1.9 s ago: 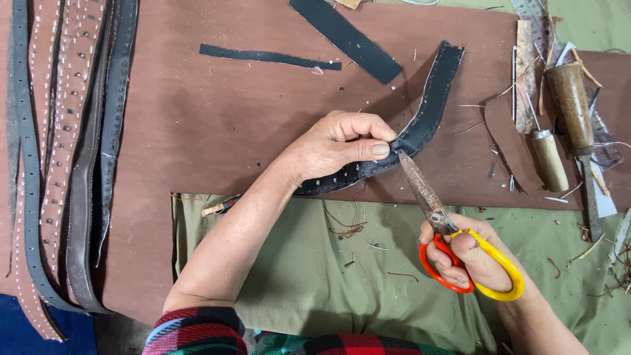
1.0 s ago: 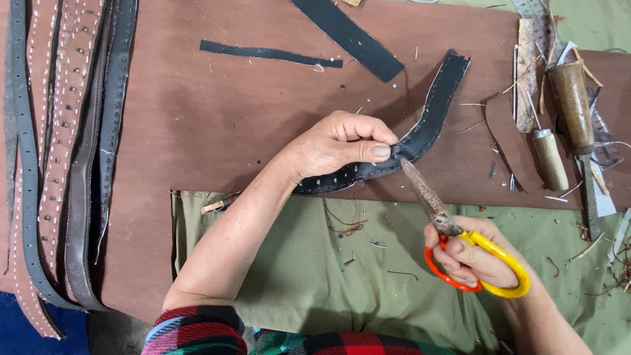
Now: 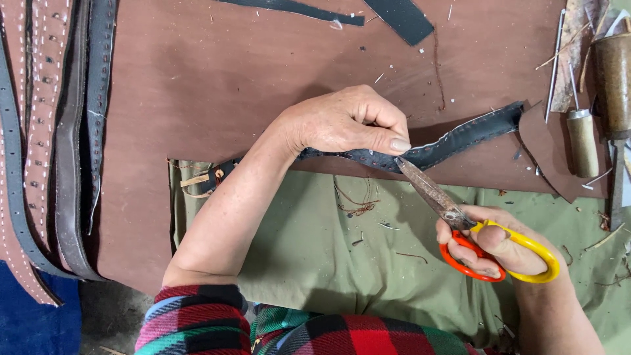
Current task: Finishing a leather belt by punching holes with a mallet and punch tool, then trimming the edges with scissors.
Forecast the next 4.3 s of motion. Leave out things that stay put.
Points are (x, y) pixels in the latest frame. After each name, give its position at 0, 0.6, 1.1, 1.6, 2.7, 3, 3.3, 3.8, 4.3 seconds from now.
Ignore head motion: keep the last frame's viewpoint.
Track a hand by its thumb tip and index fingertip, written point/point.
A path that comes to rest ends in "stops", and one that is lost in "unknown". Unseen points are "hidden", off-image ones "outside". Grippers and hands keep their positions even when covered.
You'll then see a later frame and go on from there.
scissors with red and yellow handles: (456, 218) (452, 222) (451, 222) (460, 200) (505, 187) (507, 179) (523, 174) (536, 172) (535, 185)
short black leather belt with buckle: (385, 161) (381, 165) (380, 165) (392, 138) (507, 87) (506, 95) (522, 86) (554, 130) (548, 117)
left hand: (406, 151)/(391, 160) (402, 154)/(383, 162) (401, 154)/(383, 161) (415, 115)/(395, 129) (494, 65)/(495, 20) (485, 56)/(503, 39) (504, 69)/(508, 25) (517, 96)/(512, 84) (492, 81)/(488, 74)
right hand: (490, 231)/(441, 246) (477, 236)/(437, 249) (469, 241)/(437, 249) (499, 224)/(438, 221) (460, 231)/(519, 175) (463, 218)/(522, 165) (472, 211)/(531, 159) (480, 208)/(551, 159) (481, 214)/(550, 171)

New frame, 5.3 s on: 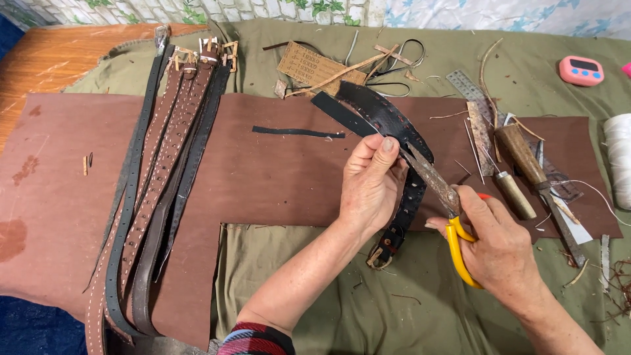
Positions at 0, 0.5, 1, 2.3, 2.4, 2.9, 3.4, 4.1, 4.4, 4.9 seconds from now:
scissors with red and yellow handles: (451, 201) (442, 200) (437, 200) (439, 211) (440, 210) (455, 214) (455, 218) (450, 227) (449, 230) (445, 234)
short black leather belt with buckle: (419, 153) (420, 159) (420, 161) (418, 154) (417, 150) (403, 154) (395, 167) (382, 180) (378, 183) (374, 188)
left hand: (390, 144)/(386, 143) (388, 144)/(383, 146) (388, 140)/(385, 147) (388, 133)/(391, 140) (389, 132)/(392, 139) (389, 136)/(393, 135) (390, 144)/(398, 138) (387, 157)/(394, 161) (385, 162)/(387, 171) (381, 170)/(388, 177)
right hand: (430, 223)/(459, 193) (426, 220)/(450, 189) (430, 220)/(444, 193) (422, 226)/(417, 217) (427, 226)/(419, 220) (495, 230)/(434, 231) (497, 231)/(436, 241) (486, 236)/(435, 255) (477, 238)/(435, 258) (468, 242)/(431, 263)

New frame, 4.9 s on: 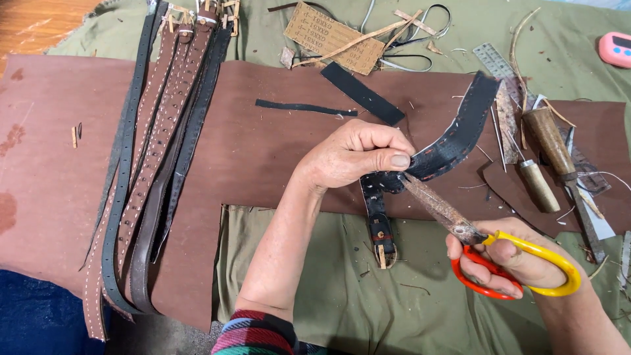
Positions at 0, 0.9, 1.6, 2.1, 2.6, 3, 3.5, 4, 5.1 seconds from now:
scissors with red and yellow handles: (470, 234) (475, 224) (475, 223) (468, 216) (465, 220) (468, 222) (467, 217) (470, 215) (483, 209)
short black leather belt with buckle: (394, 179) (404, 162) (405, 165) (406, 160) (403, 166) (403, 165) (404, 162) (406, 162) (409, 131)
left hand: (405, 161)/(411, 168) (411, 135)/(410, 144) (413, 138)/(413, 146) (410, 132)/(407, 144) (411, 136)/(413, 147) (411, 137)/(412, 147) (412, 134)/(414, 144) (415, 133)/(417, 143) (389, 99)/(389, 97)
right hand: (500, 246)/(451, 262) (528, 246)/(451, 248) (505, 234)/(456, 246) (496, 229)/(453, 240) (486, 236)/(453, 244) (508, 235)/(452, 247) (507, 234)/(450, 243) (512, 234)/(452, 241) (477, 245)/(460, 199)

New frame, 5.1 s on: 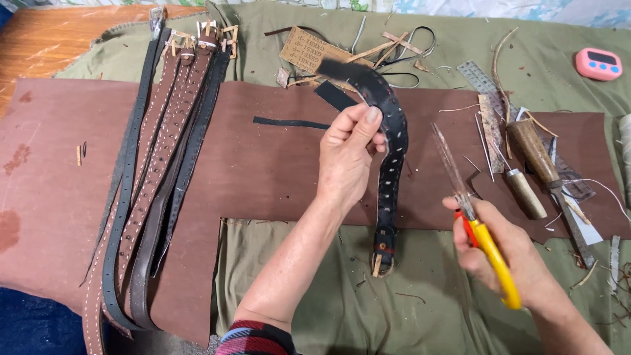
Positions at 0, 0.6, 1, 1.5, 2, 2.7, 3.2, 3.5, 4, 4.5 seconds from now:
scissors with red and yellow handles: (470, 215) (469, 193) (466, 195) (467, 197) (470, 195) (466, 194) (466, 205) (517, 188) (502, 192) (480, 204)
short black leather belt with buckle: (396, 143) (419, 139) (420, 139) (423, 140) (423, 142) (424, 143) (426, 148) (436, 159) (454, 188) (445, 188)
left hand: (376, 114)/(377, 112) (400, 135)/(395, 137) (402, 136)/(395, 138) (407, 141)/(402, 144) (409, 142)/(402, 145) (409, 141)/(403, 146) (406, 140)/(402, 140) (407, 138)/(404, 143) (442, 166)/(447, 165) (441, 162)/(445, 144)
right hand: (465, 250)/(449, 207) (442, 218)/(477, 182) (440, 225)/(473, 184) (443, 219)/(475, 187) (442, 212)/(477, 185) (445, 206)/(473, 189) (471, 225)/(444, 209) (495, 209)/(490, 182) (458, 212)/(481, 179) (449, 214)/(465, 184)

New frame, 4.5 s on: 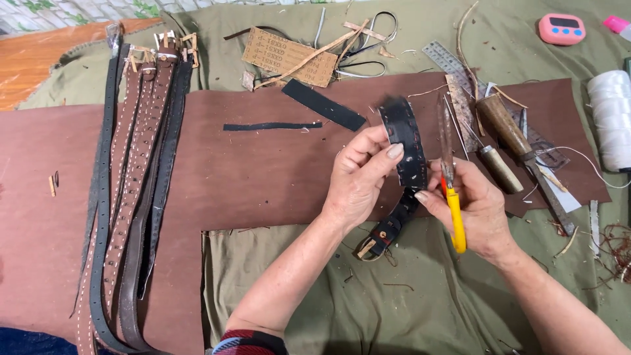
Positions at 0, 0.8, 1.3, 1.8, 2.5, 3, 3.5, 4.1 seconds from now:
scissors with red and yellow handles: (450, 183) (432, 205) (430, 203) (430, 202) (423, 203) (423, 198) (423, 197) (420, 194)
short black leather belt with buckle: (411, 173) (378, 133) (374, 128) (371, 126) (377, 126) (376, 128) (376, 128) (374, 137)
left hand: (398, 148)/(402, 130) (369, 134)/(371, 115) (370, 137)/(370, 121) (365, 137)/(367, 119) (370, 135)/(376, 124) (371, 134)/(375, 124) (370, 134)/(373, 125) (362, 124)/(372, 115)
right hand: (421, 198)/(433, 166) (483, 227)/(410, 217) (474, 222)/(408, 218) (462, 222)/(410, 220) (441, 210)/(405, 221) (442, 200)/(405, 219) (445, 195)/(406, 220) (435, 202)/(403, 209)

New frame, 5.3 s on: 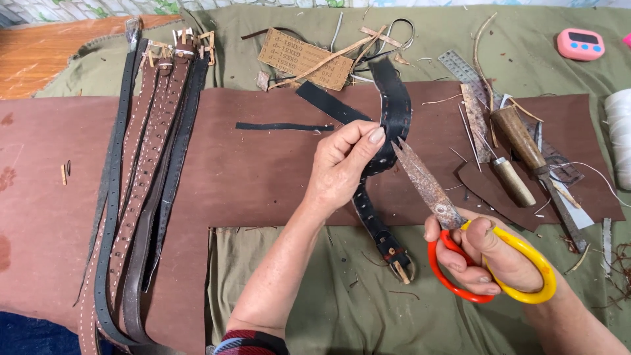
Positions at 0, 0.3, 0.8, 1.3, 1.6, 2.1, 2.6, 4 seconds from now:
scissors with red and yellow handles: (449, 216) (445, 218) (445, 214) (432, 214) (430, 214) (429, 209) (423, 212) (412, 230)
short black leather belt with buckle: (385, 156) (381, 155) (393, 138) (392, 137) (392, 140) (392, 148) (381, 151) (379, 156)
left hand: (378, 134)/(385, 145) (377, 137)/(382, 145) (386, 138)/(390, 138) (382, 146)/(388, 140) (382, 149)/(385, 141) (379, 140)/(388, 143) (369, 141)/(377, 140) (370, 155)/(380, 154)
right hand: (479, 224)/(428, 241) (475, 225)/(427, 244) (477, 220)/(424, 238) (453, 217)/(413, 236) (439, 221)/(410, 234) (444, 213)/(411, 229) (447, 212)/(404, 232) (435, 231)/(392, 248)

